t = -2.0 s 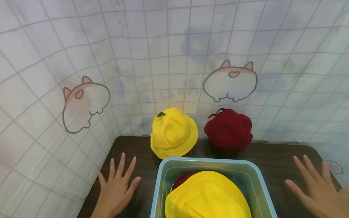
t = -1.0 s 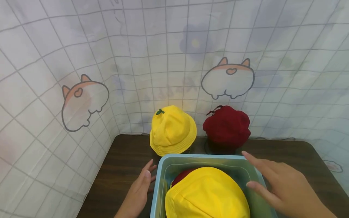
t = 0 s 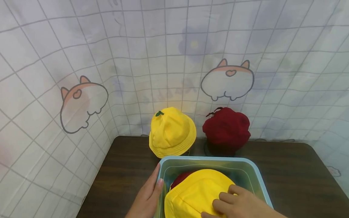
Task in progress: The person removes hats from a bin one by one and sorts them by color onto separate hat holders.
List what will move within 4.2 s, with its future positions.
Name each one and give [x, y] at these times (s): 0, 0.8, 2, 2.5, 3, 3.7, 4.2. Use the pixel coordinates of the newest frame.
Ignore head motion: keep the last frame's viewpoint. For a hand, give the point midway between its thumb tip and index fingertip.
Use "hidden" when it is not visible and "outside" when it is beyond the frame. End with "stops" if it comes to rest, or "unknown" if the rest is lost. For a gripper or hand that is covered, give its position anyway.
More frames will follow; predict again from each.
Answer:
yellow bucket hat with green sprout: [200, 196] [200, 197] [201, 192] [198, 177] [186, 150] [172, 116] [168, 109]
right hand: outside [210, 217] [212, 181] [205, 156] [193, 126] [174, 90] [170, 85]

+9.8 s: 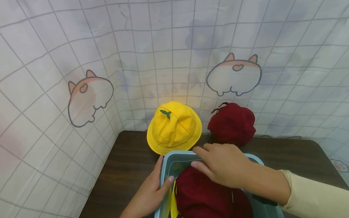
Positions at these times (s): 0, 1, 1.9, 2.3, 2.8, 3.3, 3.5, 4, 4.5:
dark red baseball cap: [205, 195] [205, 195] [205, 195] [205, 195] [205, 195] [196, 190] [196, 189] [204, 193] [211, 181]
right hand: [192, 157] [196, 188] [202, 194] [204, 187] [200, 187] [205, 184] [204, 180] [209, 176] [222, 164]

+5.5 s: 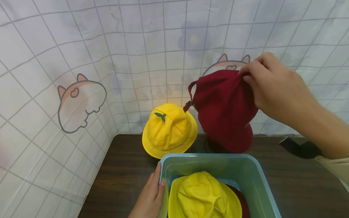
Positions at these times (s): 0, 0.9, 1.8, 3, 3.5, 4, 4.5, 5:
dark red baseball cap: [225, 109] [228, 112] [229, 126] stops
left hand: [163, 167] [164, 167] [163, 167] [185, 115] [205, 107] [207, 112] [207, 112] [209, 114]
right hand: [242, 77] [238, 85] [239, 112] [253, 114] [248, 134] [244, 140] [238, 146] [239, 143]

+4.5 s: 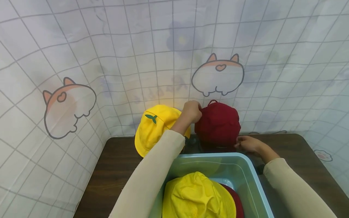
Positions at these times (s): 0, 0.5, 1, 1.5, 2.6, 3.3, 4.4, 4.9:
plain yellow bucket hat: [197, 196] [197, 196] [197, 196] [197, 196] [197, 196] [185, 196] [189, 196] [195, 187]
left hand: [199, 112] [201, 113] [193, 118] [165, 150] [156, 173] stops
right hand: [231, 144] [232, 142] [242, 119] [220, 137] [197, 195] [202, 200] [203, 188] [208, 170]

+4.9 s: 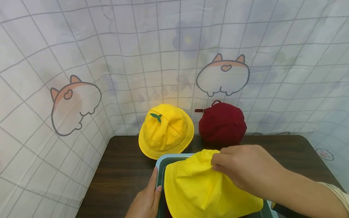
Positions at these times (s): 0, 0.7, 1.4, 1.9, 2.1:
plain yellow bucket hat: [206, 187] [190, 149] [167, 111] [157, 108] [155, 114]
right hand: [214, 169] [202, 122] [176, 83] [162, 84] [157, 91]

